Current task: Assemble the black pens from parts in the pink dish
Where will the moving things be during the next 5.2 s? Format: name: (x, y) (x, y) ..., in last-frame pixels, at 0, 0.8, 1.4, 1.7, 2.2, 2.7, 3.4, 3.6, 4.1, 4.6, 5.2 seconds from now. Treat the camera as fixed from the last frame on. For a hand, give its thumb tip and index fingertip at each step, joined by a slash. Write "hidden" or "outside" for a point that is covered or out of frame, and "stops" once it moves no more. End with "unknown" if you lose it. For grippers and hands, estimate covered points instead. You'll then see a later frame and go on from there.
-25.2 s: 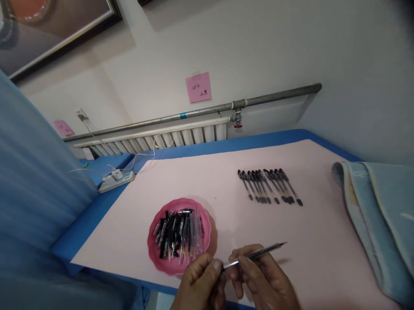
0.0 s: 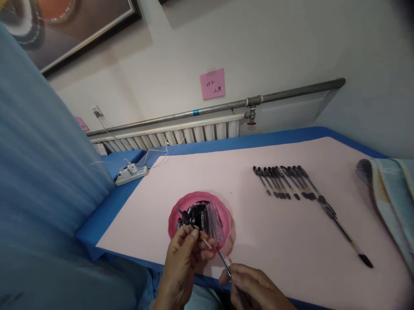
clear pen barrel with black refill: (230, 274) (245, 264) (252, 252) (251, 251) (252, 253) (263, 244) (283, 254) (282, 256) (270, 251) stops
thin black ink refill: (202, 239) (181, 213) hidden hidden hidden hidden hidden hidden hidden hidden hidden
small black pen end cap: hidden hidden hidden hidden hidden (216, 239) (236, 255) (238, 260) (236, 260) stops
left hand: (201, 226)/(199, 232) (190, 224)/(188, 224) (190, 217)/(193, 214) (190, 241)/(198, 244) (191, 238)/(195, 241) (218, 235)/(214, 233) (237, 251)/(229, 252) (237, 253)/(229, 260) (240, 260)/(231, 264) (241, 249)/(238, 274) (234, 249)/(235, 256)
right hand: (229, 266)/(222, 287) (239, 245)/(235, 254) (245, 239)/(243, 246) (244, 240)/(240, 243) (247, 240)/(242, 245) (260, 238)/(260, 242) (274, 247)/(268, 249) (272, 248)/(265, 252) (264, 242)/(261, 254) stops

